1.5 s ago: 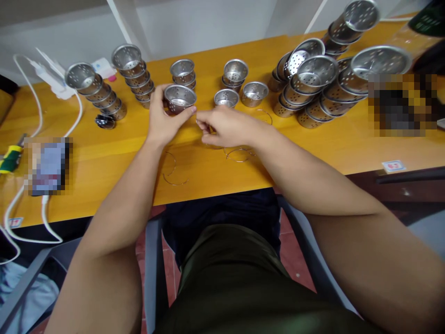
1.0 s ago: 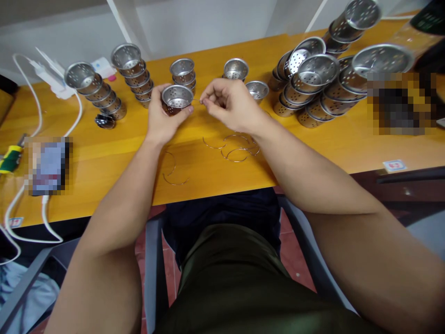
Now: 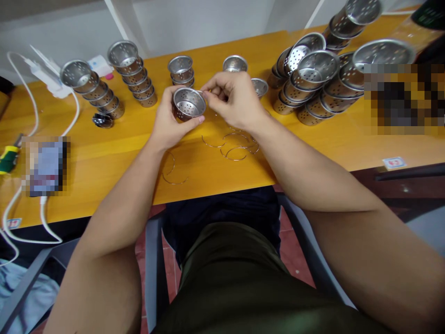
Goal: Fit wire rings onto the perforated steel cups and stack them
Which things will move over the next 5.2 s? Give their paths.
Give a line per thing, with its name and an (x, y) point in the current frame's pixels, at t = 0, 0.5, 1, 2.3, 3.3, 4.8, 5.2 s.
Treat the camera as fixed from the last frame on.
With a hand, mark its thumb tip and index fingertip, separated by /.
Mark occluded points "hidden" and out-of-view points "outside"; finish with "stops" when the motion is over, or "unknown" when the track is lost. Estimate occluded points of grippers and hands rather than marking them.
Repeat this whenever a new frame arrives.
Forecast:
perforated steel cup: (188, 104) (194, 107) (193, 106) (190, 109) (187, 106) (274, 19) (226, 93)
thin curved wire ring: (204, 93) (205, 95) (204, 95) (194, 111) (189, 108) (273, 21) hidden
left hand: (205, 122)/(187, 90) (208, 126)/(191, 93) (207, 127)/(192, 92) (204, 132)/(196, 101) (203, 127)/(192, 96) (194, 112)/(179, 83) (192, 117)/(176, 86)
right hand: (198, 96)/(198, 100) (203, 98)/(198, 101) (195, 99)/(196, 100) (197, 109)/(201, 108) (191, 115)/(196, 103) (259, 57)/outside (223, 107)/(228, 85)

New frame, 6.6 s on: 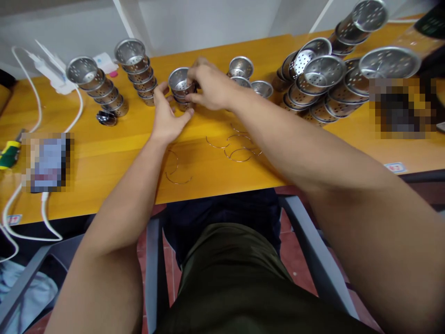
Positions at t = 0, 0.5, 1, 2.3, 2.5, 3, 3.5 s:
perforated steel cup: (181, 81) (189, 96) (195, 98) (203, 94) (210, 83) (207, 113) (207, 113)
perforated steel cup: (182, 94) (187, 108) (187, 111) (192, 107) (192, 101) (170, 82) (181, 97)
perforated steel cup: (184, 104) (186, 116) (184, 117) (184, 113) (179, 111) (177, 113) (174, 114)
left hand: (192, 113)/(177, 89) (203, 122)/(186, 91) (208, 127)/(187, 86) (207, 126)/(191, 102) (200, 120)/(186, 100) (173, 106)/(157, 70) (191, 112)/(174, 95)
right hand: (185, 101)/(190, 93) (187, 118)/(200, 112) (189, 124)/(206, 106) (190, 109)/(203, 109) (193, 101)/(207, 102) (201, 128)/(195, 98) (203, 124)/(198, 109)

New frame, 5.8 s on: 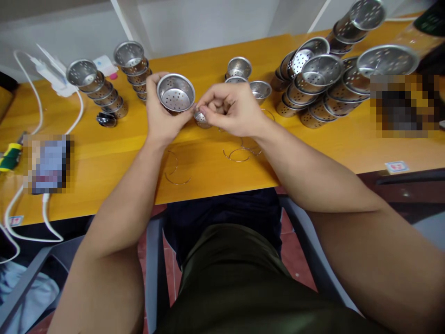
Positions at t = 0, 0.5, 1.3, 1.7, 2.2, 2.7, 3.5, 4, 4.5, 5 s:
perforated steel cup: (175, 95) (192, 103) (198, 107) (198, 110) (186, 107) (189, 108) (182, 102) (186, 102) (212, 76) (262, 75)
thin curved wire ring: (197, 109) (204, 93) (206, 97) (206, 101) (197, 106) (192, 115) (192, 103) (188, 103) hidden hidden
left hand: (195, 108)/(171, 77) (212, 125)/(189, 88) (215, 131)/(194, 90) (214, 138)/(197, 94) (202, 117)/(194, 99) (204, 125)/(191, 96) (204, 113)/(181, 85) (207, 118)/(183, 85) (210, 123)/(189, 84) (202, 114)/(186, 90)
right hand: (195, 110)/(194, 112) (203, 98)/(198, 91) (206, 97)/(199, 93) (205, 103)/(199, 101) (192, 116)/(203, 109) (191, 124)/(201, 113) (193, 113)/(193, 103) (193, 133)/(182, 102) (206, 100)/(212, 43) (262, 100)/(264, 67)

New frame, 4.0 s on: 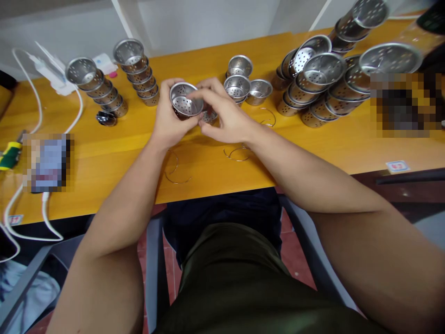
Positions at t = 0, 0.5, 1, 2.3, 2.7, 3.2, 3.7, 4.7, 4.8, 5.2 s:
perforated steel cup: (186, 100) (213, 73) (263, 73) (265, 82) stops
perforated steel cup: hidden (182, 114) (182, 114) (177, 114) (186, 100) (189, 96) (188, 93) (182, 85) (184, 86) (194, 100)
thin curved wire ring: hidden (237, 134) (237, 134) (237, 134) (237, 134) (237, 134) (225, 135) (214, 81) (215, 73) (208, 85)
left hand: (207, 117)/(183, 84) (210, 122)/(189, 82) (202, 113)/(186, 88) (194, 127)/(170, 92) (202, 117)/(181, 85) (200, 119)/(182, 82) (205, 109)/(185, 76) (202, 101)/(176, 59) (202, 102)/(177, 63) (209, 124)/(190, 85)
right hand: (193, 132)/(182, 101) (206, 98)/(212, 40) (263, 99)/(265, 65) (213, 122)/(210, 121) (230, 128)/(229, 127) unknown

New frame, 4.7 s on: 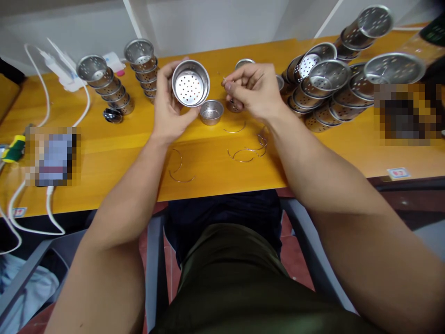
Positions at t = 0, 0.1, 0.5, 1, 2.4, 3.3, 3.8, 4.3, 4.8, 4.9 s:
perforated steel cup: (211, 112) (211, 112) (211, 112) (211, 112) (211, 112) (211, 112) (211, 112) (211, 112) (219, 117) (219, 117)
perforated steel cup: (191, 84) (192, 86) (202, 99) (207, 105) (200, 108) (193, 100) (196, 100) (259, 50) (244, 83) (243, 82)
thin curved wire ring: (225, 82) (225, 74) (218, 86) (217, 96) (207, 111) (199, 103) (197, 102) hidden hidden hidden
left hand: (208, 101)/(186, 59) (209, 103)/(186, 63) (215, 124)/(198, 86) (223, 125)/(206, 92) (215, 125)/(204, 100) (212, 114)/(196, 86) (217, 114)/(201, 81) (211, 136)/(207, 100) (213, 137)/(210, 103) (214, 136)/(210, 103)
right hand: (217, 87)/(218, 86) (222, 79)/(219, 79) (217, 85)/(208, 83) (207, 96)/(205, 92) (206, 108)/(210, 109) (200, 107)/(201, 99) (194, 122)/(193, 103) (250, 87)/(255, 40) (241, 100)/(239, 71) (238, 98)/(239, 72)

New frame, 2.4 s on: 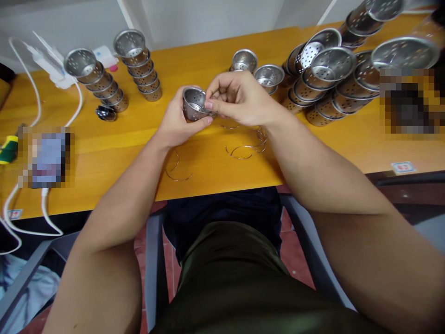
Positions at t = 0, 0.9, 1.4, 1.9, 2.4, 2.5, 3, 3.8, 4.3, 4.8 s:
perforated steel cup: (209, 108) (209, 108) (209, 108) (209, 108) (213, 113) (213, 113) (199, 108) (193, 97) (187, 87) (180, 88)
perforated steel cup: (196, 104) (187, 96) (191, 95) (257, 39) (241, 76) stops
thin curved wire ring: (200, 107) (193, 98) (191, 97) hidden hidden hidden hidden hidden hidden hidden
thin curved wire ring: (234, 127) (234, 127) (234, 127) (234, 127) (234, 127) (234, 127) (235, 128) (217, 113) (217, 79) (237, 40)
left hand: (212, 121)/(200, 95) (208, 109)/(191, 81) (214, 110)/(196, 74) (209, 133)/(203, 95) (210, 133)/(206, 98) (211, 132)/(206, 98) (203, 123)/(193, 96) unknown
right hand: (199, 104)/(205, 104) (194, 102)/(197, 94) (189, 118)/(188, 99) (248, 80)/(252, 28) (238, 94)/(236, 63) (236, 92)/(236, 63) (245, 125)/(240, 126) (224, 126)/(220, 125) (208, 76)/(209, 72) (228, 55)/(217, 44)

